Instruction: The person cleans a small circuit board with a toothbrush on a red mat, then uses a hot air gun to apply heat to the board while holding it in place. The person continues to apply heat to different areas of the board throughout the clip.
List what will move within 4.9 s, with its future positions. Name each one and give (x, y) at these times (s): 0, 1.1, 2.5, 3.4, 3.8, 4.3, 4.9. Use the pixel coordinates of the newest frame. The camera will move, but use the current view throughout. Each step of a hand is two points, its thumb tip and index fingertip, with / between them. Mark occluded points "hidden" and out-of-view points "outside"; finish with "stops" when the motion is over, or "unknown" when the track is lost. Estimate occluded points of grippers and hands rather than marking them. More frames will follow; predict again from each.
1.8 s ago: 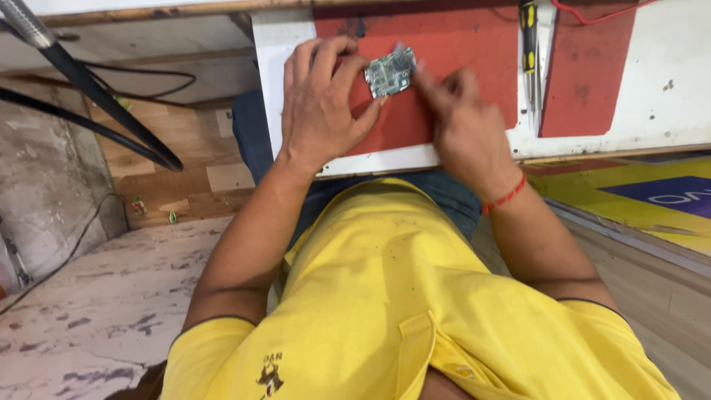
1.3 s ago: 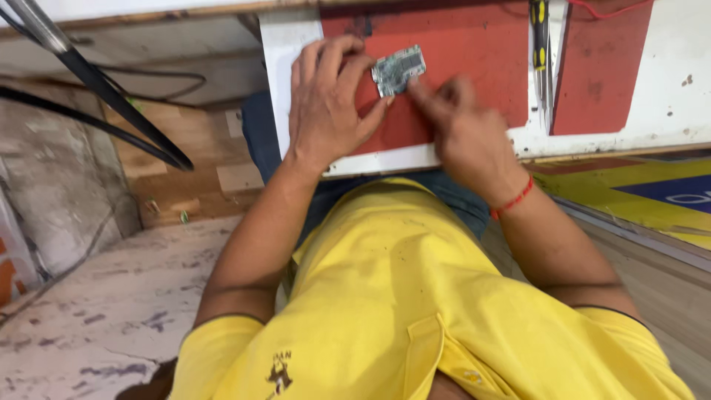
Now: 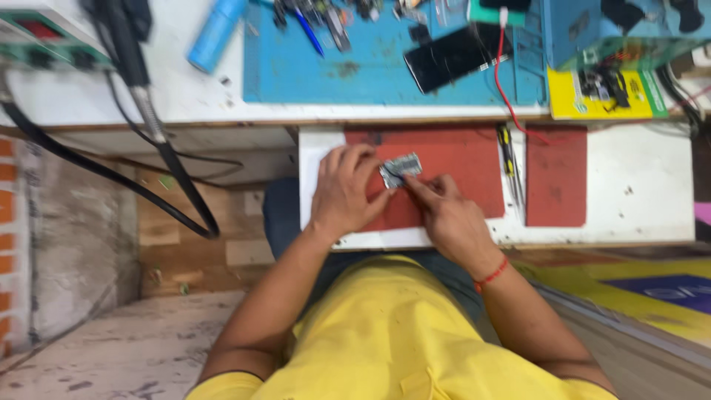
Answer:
purple toothbrush: (399, 176) (409, 169) (413, 183) (408, 185) (417, 164) (400, 168) (390, 166)
right hand: (432, 198)/(411, 169) (432, 201)/(414, 168) (445, 211)/(417, 182) (452, 214)/(421, 183) (442, 200)/(418, 171) (435, 206)/(408, 176) (427, 202)/(399, 169)

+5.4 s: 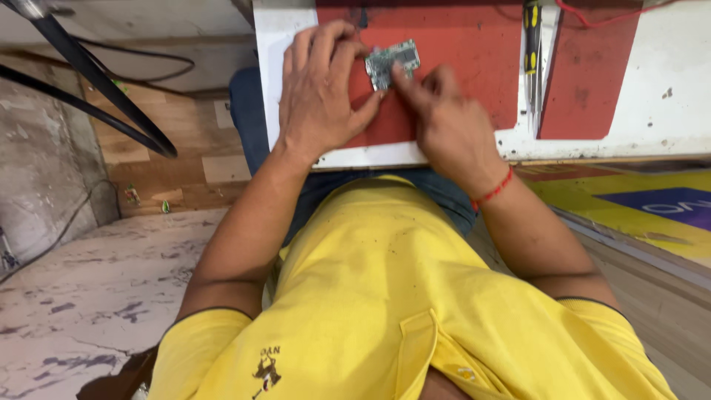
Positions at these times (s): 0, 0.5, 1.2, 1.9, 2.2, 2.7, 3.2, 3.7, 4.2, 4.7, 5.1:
purple toothbrush: (390, 70) (390, 80) (407, 70) (399, 76) (397, 73) (407, 59) (426, 51) (411, 68) (406, 58) (411, 67) (403, 82)
right hand: (427, 112)/(393, 75) (430, 109)/(402, 74) (440, 117)/(412, 75) (449, 113)/(414, 69) (440, 109)/(410, 69) (441, 106)/(416, 65) (459, 100)/(430, 59) (443, 108)/(419, 66) (445, 114)/(419, 71) (444, 113)/(417, 75) (444, 116)/(417, 79)

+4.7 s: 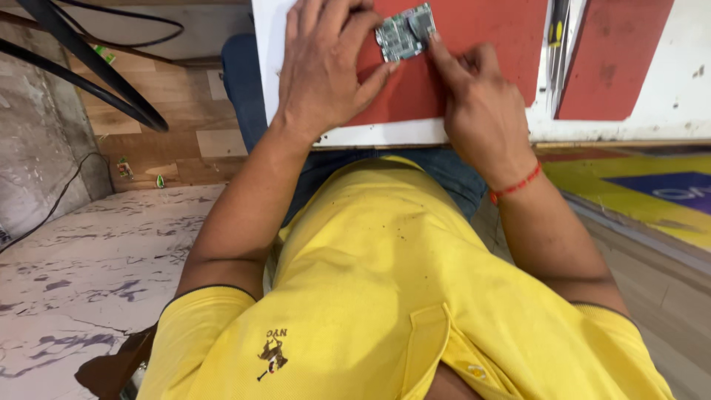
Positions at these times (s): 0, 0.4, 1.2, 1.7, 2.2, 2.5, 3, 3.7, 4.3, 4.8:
purple toothbrush: (422, 34) (412, 51) (430, 20) (428, 15) (429, 10) (425, 31) (422, 41) (440, 22) (401, 45) (413, 34)
right hand: (455, 87)/(429, 43) (455, 90)/(429, 47) (457, 71)/(437, 25) (450, 63)/(435, 20) (454, 61)/(436, 15) (457, 77)/(431, 33) (456, 91)/(427, 44) (464, 64)/(446, 20) (442, 83)/(416, 47) (449, 79)/(420, 35)

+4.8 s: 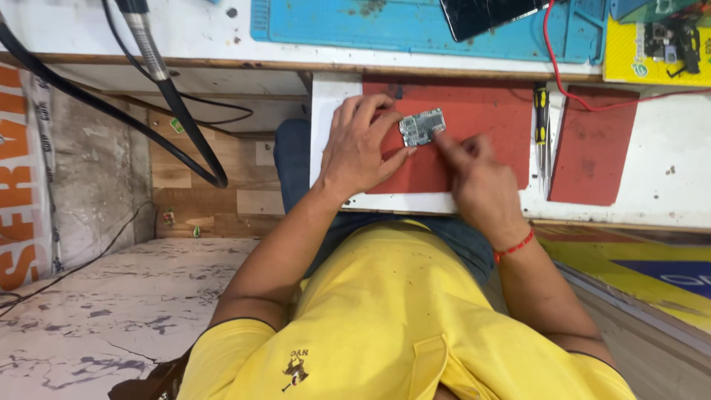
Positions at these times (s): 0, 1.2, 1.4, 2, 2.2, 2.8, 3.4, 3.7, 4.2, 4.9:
purple toothbrush: (431, 132) (443, 113) (434, 120) (446, 112) (446, 111) (427, 136) (425, 124) (449, 118) (423, 136) (478, 118)
right hand: (459, 167)/(436, 133) (460, 149)/(446, 121) (453, 158)/(435, 126) (462, 149)/(449, 118) (467, 150)/(451, 118) (456, 166)/(436, 136) (458, 165)/(432, 133) (465, 151)/(453, 122) (455, 169)/(429, 136) (480, 133)/(474, 105)

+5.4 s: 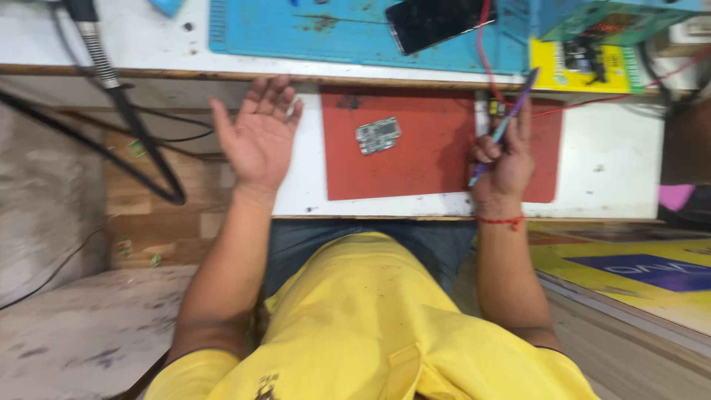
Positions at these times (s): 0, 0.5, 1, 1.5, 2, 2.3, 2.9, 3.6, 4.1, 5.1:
purple toothbrush: (504, 124) (498, 128) (394, 132) (391, 137) (393, 150) (395, 139) (386, 156) (382, 153) (376, 148) (371, 159)
left hand: (198, 82)/(264, 60) (340, 109)/(322, 74) (369, 165)/(354, 129) (372, 169)/(355, 139) (373, 170)/(364, 139) (378, 172)/(366, 138) (373, 167)/(364, 134) (368, 172)/(358, 139) (365, 168)/(356, 136) (365, 167)/(353, 137)
right hand: (521, 108)/(535, 73) (496, 118)/(514, 84) (421, 169)/(396, 136) (418, 174)/(393, 145) (423, 185)/(396, 154) (423, 182)/(399, 149) (425, 184)/(398, 154) (414, 179)/(391, 150) (411, 176)/(388, 145) (410, 185)/(387, 154)

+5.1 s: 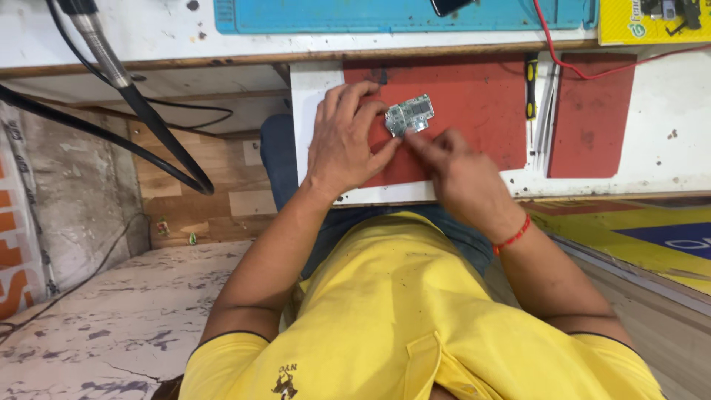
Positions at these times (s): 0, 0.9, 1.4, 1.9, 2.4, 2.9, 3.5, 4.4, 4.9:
purple toothbrush: (402, 131) (429, 101) (433, 100) (439, 110) (414, 132) (426, 128) (421, 117) (399, 136) (487, 110)
left hand: (396, 141)/(381, 109) (399, 145)/(385, 112) (402, 145)/(389, 111) (405, 153)/(390, 123) (399, 150)/(386, 120) (406, 152)/(386, 117) (402, 151)/(386, 122) (399, 145)/(382, 113) (204, 32)/(105, 7)
right hand: (445, 158)/(419, 125) (453, 146)/(427, 114) (458, 143)/(431, 112) (454, 148)/(438, 116) (452, 156)/(427, 123) (461, 155)/(434, 115) (456, 160)/(428, 123) (451, 152)/(424, 123) (499, 125)/(497, 102)

